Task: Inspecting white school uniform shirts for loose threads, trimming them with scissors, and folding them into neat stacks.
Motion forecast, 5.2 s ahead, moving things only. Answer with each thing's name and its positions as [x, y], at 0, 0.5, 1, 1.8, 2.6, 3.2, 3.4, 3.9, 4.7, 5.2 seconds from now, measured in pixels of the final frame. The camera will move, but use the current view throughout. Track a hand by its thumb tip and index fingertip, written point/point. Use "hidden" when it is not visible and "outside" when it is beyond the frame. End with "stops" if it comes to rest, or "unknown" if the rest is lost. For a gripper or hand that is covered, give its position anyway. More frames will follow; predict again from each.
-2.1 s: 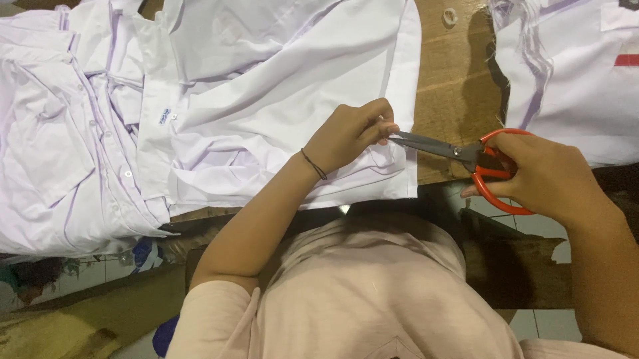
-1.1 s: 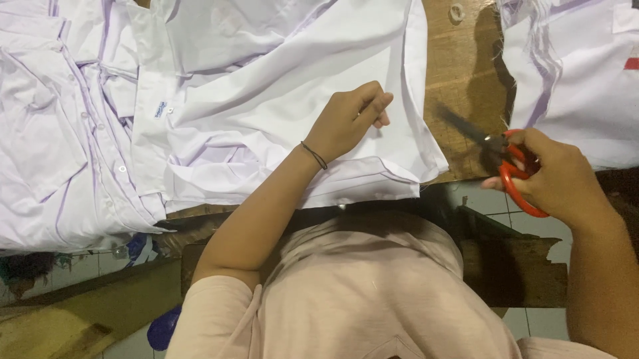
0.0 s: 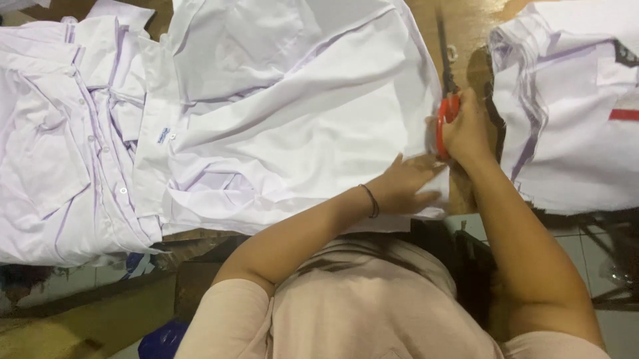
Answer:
red-handled scissors: [448, 95] [477, 90] [472, 90] [459, 47] [466, 47] [449, 60] [452, 58] [451, 56] [465, 46] [451, 64]
white school shirt with badge: [295, 120] [304, 113] [306, 113] [306, 108] [325, 117] [322, 114] [321, 116] [320, 110] [313, 111] [297, 120]
left hand: [442, 196]/[444, 171] [398, 121]/[404, 99] [427, 88]/[429, 72] [410, 43]/[401, 37] outside [379, 14]/[378, 13] [373, 18]/[372, 14] outside [304, 56]/[302, 65] [194, 202]/[183, 185]
right hand: [427, 122]/[452, 105] [454, 112]/[475, 106] [463, 107]/[476, 105] [453, 73]/[465, 62] [441, 80]/[457, 67] [421, 97]/[435, 79] [424, 95]/[438, 77] [427, 94]/[442, 75] [447, 68]/[464, 66] [455, 78]/[467, 82]

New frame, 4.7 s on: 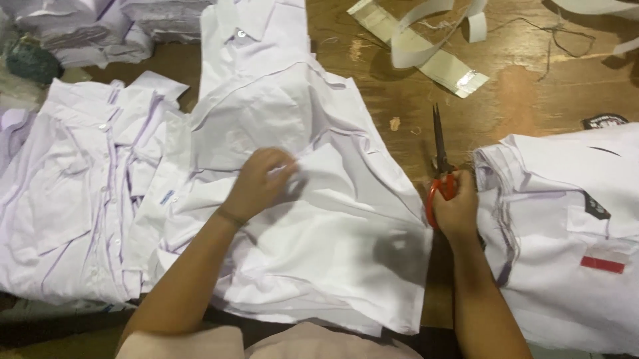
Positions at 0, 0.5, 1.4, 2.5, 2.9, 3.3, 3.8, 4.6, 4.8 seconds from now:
white school shirt with badge: [300, 204] [284, 203] [262, 217] [277, 201] [283, 218] [265, 231] [272, 236] [220, 249] [226, 241]
left hand: [293, 165]/[292, 169] [174, 271]/[169, 251] [144, 293]/[150, 277] [58, 270]/[69, 264] [114, 275]/[49, 281] [176, 295]/[145, 276] [126, 303]/[118, 281] [148, 314]/[146, 302] [152, 289]/[159, 283]
right hand: [429, 183]/[444, 184] [439, 189]/[450, 195] [385, 282]/[390, 255] [490, 219]/[486, 227] [422, 257]/[421, 245] [427, 252]/[438, 251] [452, 206]/[445, 204] [323, 207]/[328, 193] [229, 179]/[225, 168]

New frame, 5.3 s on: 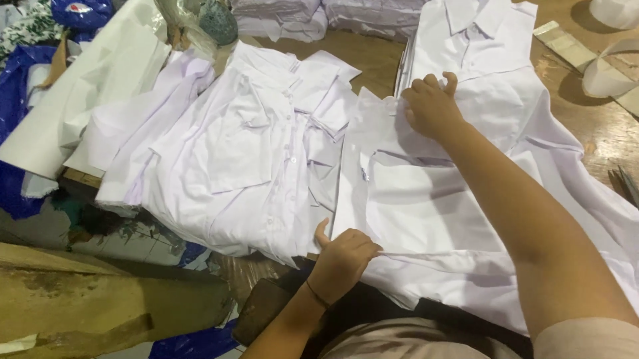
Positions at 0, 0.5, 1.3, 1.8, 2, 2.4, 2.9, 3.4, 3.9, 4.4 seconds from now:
white school shirt with badge: [459, 204] [504, 227] [514, 259] [511, 257] [513, 257] [514, 257] [515, 258] [511, 253] [515, 257] [517, 257]
left hand: [378, 249]/[376, 249] [390, 254]/[390, 250] [375, 272]/[377, 268] [390, 273]/[386, 262] [406, 264]/[389, 251] [408, 245]/[387, 250] [403, 250]/[387, 252] [389, 248]/[390, 252] [399, 291]/[398, 253] [391, 258]/[387, 255]
right hand: [413, 113]/[410, 100] [409, 209]/[407, 202] [406, 271]/[417, 243] [407, 263]/[405, 246] [404, 269]/[406, 251] [414, 268]/[419, 256] [415, 265]/[419, 266] [437, 324]/[434, 315] [401, 253]/[399, 242] [421, 267]/[417, 261]

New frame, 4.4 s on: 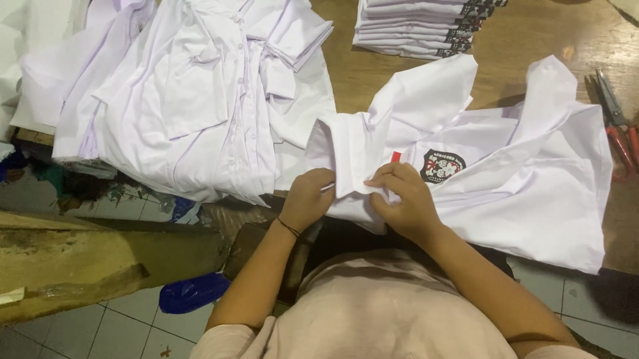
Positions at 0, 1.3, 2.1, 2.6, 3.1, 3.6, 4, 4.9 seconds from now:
left hand: [345, 186]/[342, 183] [360, 197]/[357, 191] [356, 188]/[357, 187] [356, 173]/[366, 165] [348, 187]/[355, 183] [342, 176]/[356, 183] [345, 179]/[354, 184] [358, 183]/[361, 185]
right hand: [371, 190]/[367, 184] [366, 190]/[368, 190] [357, 191]/[362, 187] [365, 189]/[367, 186] [368, 190]/[370, 191] [367, 190]/[367, 185] [369, 185]/[369, 181] [370, 179]/[369, 182]

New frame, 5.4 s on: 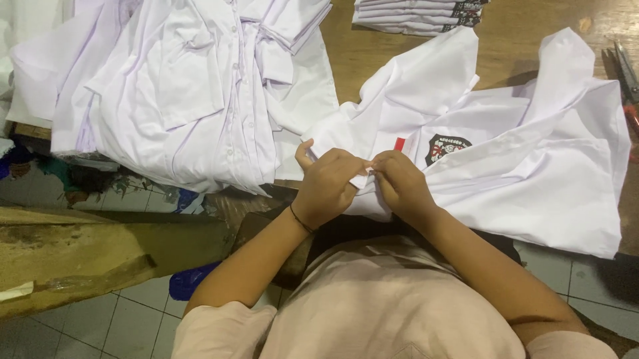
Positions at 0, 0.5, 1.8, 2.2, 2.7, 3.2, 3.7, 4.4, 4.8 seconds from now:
left hand: [357, 167]/[367, 169] [347, 164]/[367, 149] [323, 160]/[328, 164] [392, 171]/[408, 151] [396, 164]/[402, 154] [397, 168]/[396, 164] stops
right hand: [374, 167]/[373, 170] [373, 173]/[380, 159] [405, 171]/[403, 162] [422, 157]/[423, 157] [382, 183]/[385, 177] [394, 181]/[391, 178] [392, 179]/[390, 176] [394, 176]/[392, 174] [395, 173]/[392, 173]

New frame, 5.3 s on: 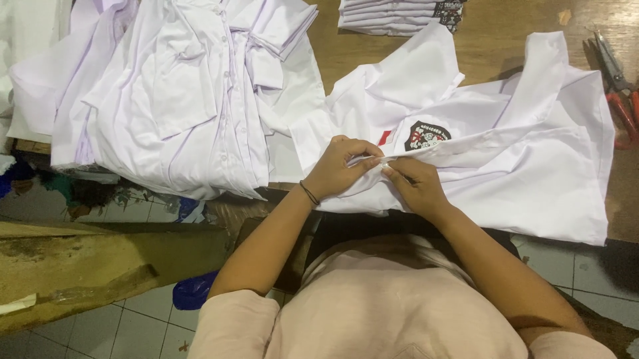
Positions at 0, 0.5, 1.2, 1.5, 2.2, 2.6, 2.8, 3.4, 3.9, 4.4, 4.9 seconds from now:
white school shirt with badge: [458, 150] [459, 150] [459, 148] [461, 147] [463, 149] [464, 144] [463, 144] [468, 146] [472, 150] stops
left hand: [381, 160]/[384, 159] [384, 164]/[387, 162] [384, 167]/[388, 167] [388, 167]/[387, 156] [386, 166]/[387, 164] [375, 165]/[370, 161] [371, 168]/[366, 161] [429, 154]/[428, 148] [436, 167]/[439, 169] [442, 173]/[442, 169] [442, 183]/[436, 171]
right hand: [384, 167]/[381, 168] [387, 163]/[391, 161] [392, 168]/[390, 159] [392, 165]/[391, 159] [393, 164]/[389, 160] [404, 177]/[405, 141] [441, 181]/[439, 164] [438, 184]/[433, 173] [444, 184]/[442, 174] [443, 182]/[444, 177] [444, 178]/[450, 164]

